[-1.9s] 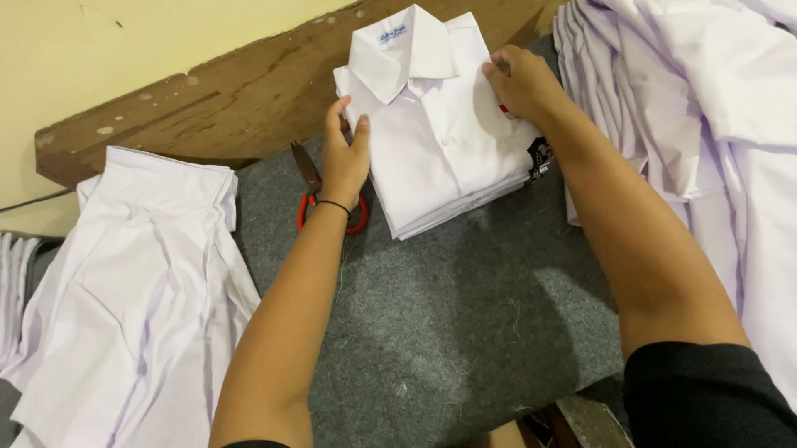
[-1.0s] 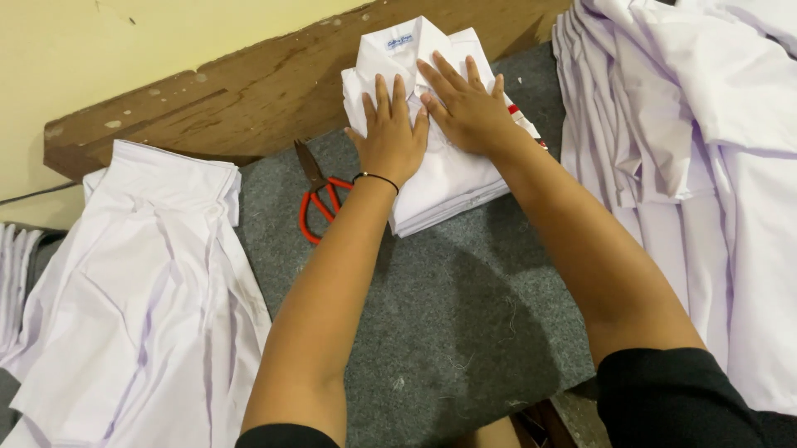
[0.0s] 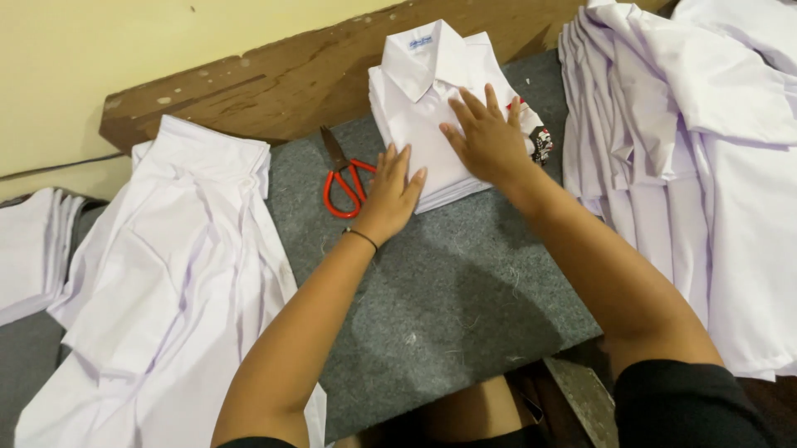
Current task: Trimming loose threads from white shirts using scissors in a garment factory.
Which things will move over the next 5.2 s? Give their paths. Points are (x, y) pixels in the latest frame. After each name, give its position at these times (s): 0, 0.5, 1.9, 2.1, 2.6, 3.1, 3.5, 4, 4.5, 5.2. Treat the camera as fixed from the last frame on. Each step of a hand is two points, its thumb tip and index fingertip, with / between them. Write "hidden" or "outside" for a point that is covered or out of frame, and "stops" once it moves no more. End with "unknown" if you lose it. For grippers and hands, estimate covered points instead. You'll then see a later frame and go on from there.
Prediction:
unfolded white shirt: (181, 286) (181, 286) (195, 332) (200, 335) (281, 367) outside (426, 435) outside outside outside
left hand: (422, 170)/(408, 147) (339, 325)/(344, 302) (179, 217)/(186, 218) (111, 239)/(112, 236) (214, 440)/(199, 381) outside outside/(322, 443) outside outside (269, 345)/(266, 347)
right hand: (443, 126)/(451, 97) (344, 316)/(342, 298) (247, 197)/(247, 197) (273, 187)/(273, 188) (434, 230)/(435, 239) (633, 326)/(641, 329) (566, 319)/(563, 304) (537, 334)/(539, 324) (507, 393)/(496, 367) (499, 422)/(498, 421)

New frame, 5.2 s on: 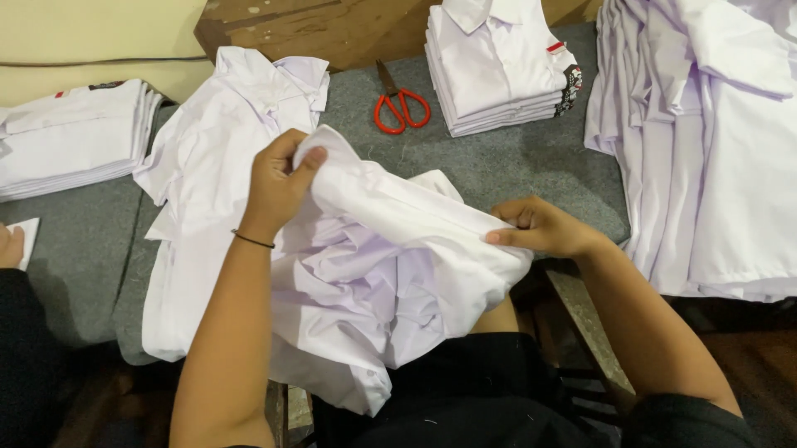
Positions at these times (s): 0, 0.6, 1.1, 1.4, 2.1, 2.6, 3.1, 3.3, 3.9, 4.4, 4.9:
unfolded white shirt: (386, 261) (372, 265) (416, 303) (409, 255) (410, 257) (398, 287) (409, 275) (416, 263) (413, 254) stops
left hand: (321, 149)/(318, 152) (175, 197)/(162, 207) (255, 336)/(256, 338) (255, 205)/(248, 209) (284, 303)/(287, 286) (219, 320)/(234, 297) (286, 216)/(276, 218) (283, 205)/(277, 201) (377, 255)/(379, 222) (373, 244)/(377, 215) (377, 244)/(379, 215)
right hand: (486, 234)/(485, 238) (570, 237)/(565, 255) (645, 233)/(639, 244) (563, 158)/(567, 157) (541, 158)/(550, 162) (541, 162)/(548, 160) (536, 153)/(545, 158) (542, 157)/(550, 159) (418, 256)/(399, 222) (430, 190)/(429, 181) (427, 163)/(427, 162)

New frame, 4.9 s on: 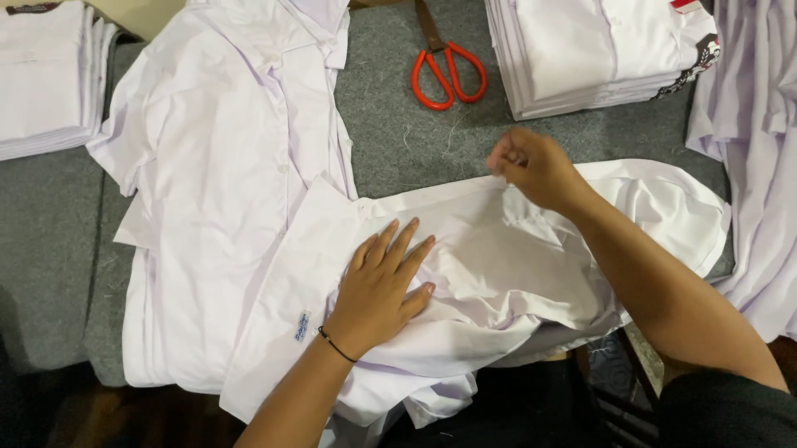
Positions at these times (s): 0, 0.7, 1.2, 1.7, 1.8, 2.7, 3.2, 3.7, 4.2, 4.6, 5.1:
unfolded white shirt: (467, 274) (467, 274) (474, 277) (476, 267) stops
left hand: (432, 286)/(432, 240) (431, 283)/(432, 240) (421, 199)/(422, 187) (426, 197)/(424, 191) (422, 192)/(425, 195) (422, 187)/(429, 193) (418, 179)/(427, 185) (418, 183)/(415, 170) (419, 187)/(411, 165) (423, 188)/(424, 170) (428, 202)/(424, 170)
right hand: (495, 165)/(495, 163) (426, 197)/(426, 192) (439, 163)/(438, 163) (436, 189)/(433, 173) (442, 201)/(434, 180) (439, 190)/(432, 181) (422, 183)/(427, 180) (422, 181)/(427, 179) (426, 186)/(429, 183) (426, 198)/(431, 193) (430, 192)/(430, 193)

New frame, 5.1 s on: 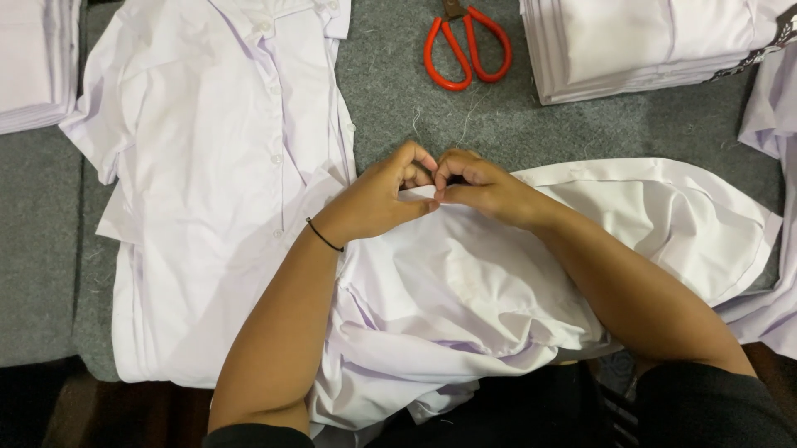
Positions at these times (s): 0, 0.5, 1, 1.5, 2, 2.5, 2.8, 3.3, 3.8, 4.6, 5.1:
red-handled scissors: (462, 30) (462, 30) (462, 30) (462, 30) (462, 30) (462, 30) (462, 30) (462, 30) (458, 32) (501, 79) (519, 282)
left hand: (438, 208)/(434, 171) (431, 207)/(430, 168) (431, 206)/(444, 157) (434, 198)/(435, 171) (438, 191)/(435, 173) (437, 183)/(438, 175) (428, 185)/(429, 182) (415, 154)/(419, 157) (433, 196)/(427, 167) (435, 201)/(431, 165) (438, 198)/(434, 161)
right hand: (441, 195)/(441, 196) (445, 191)/(445, 187) (445, 199)/(440, 181) (441, 200)/(439, 174) (444, 189)/(443, 150) (446, 188)/(444, 138) (442, 190)/(443, 141) (445, 184)/(444, 146) (462, 66)/(472, 69) (505, 138)/(508, 98) (568, 306)/(496, 294)

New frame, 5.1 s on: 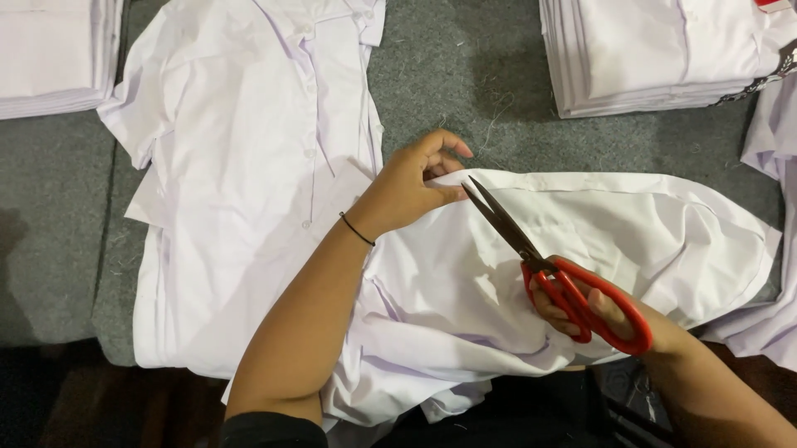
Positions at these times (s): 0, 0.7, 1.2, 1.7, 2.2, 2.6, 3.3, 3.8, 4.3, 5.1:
left hand: (468, 193)/(467, 159) (470, 194)/(468, 158) (469, 195)/(468, 158) (468, 195)/(469, 160) (464, 194)/(470, 164) (463, 176)/(462, 161) (463, 174)/(456, 161) (467, 175)/(466, 165) (465, 178)/(466, 152) (463, 186)/(465, 135)
right hand: (595, 292)/(519, 287) (599, 285)/(535, 301) (606, 282)/(539, 304) (607, 282)/(538, 302) (608, 277)/(539, 299) (601, 294)/(527, 280) (591, 300)/(525, 285) (585, 298)/(522, 287) (581, 305)/(533, 298) (641, 266)/(546, 281)

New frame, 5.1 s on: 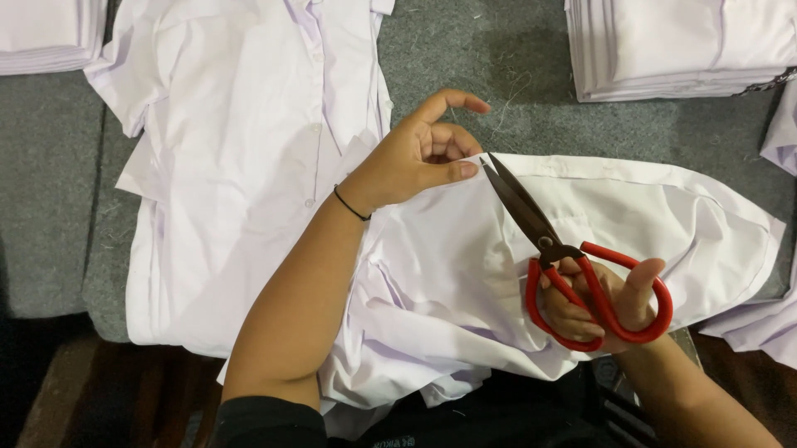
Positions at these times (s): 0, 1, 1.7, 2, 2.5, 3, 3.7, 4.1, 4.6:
red-handled scissors: (562, 256) (594, 244) (587, 236) (566, 225) (559, 219) (579, 211) (579, 201) stops
left hand: (479, 171)/(484, 115) (482, 182)/(487, 159) (463, 156)/(465, 164) (462, 154)/(463, 164) (469, 155)/(462, 160) (470, 184)/(471, 156) (468, 163)/(469, 155) (439, 154)/(453, 174) (454, 130)/(456, 141)
right hand: (662, 263)/(560, 274) (665, 282)/(559, 266) (567, 287)/(598, 236) (550, 284)/(580, 218) (557, 267)/(579, 204) (579, 246)/(594, 197) (583, 233)/(594, 184) (585, 234)/(600, 189) (587, 228)/(593, 185)

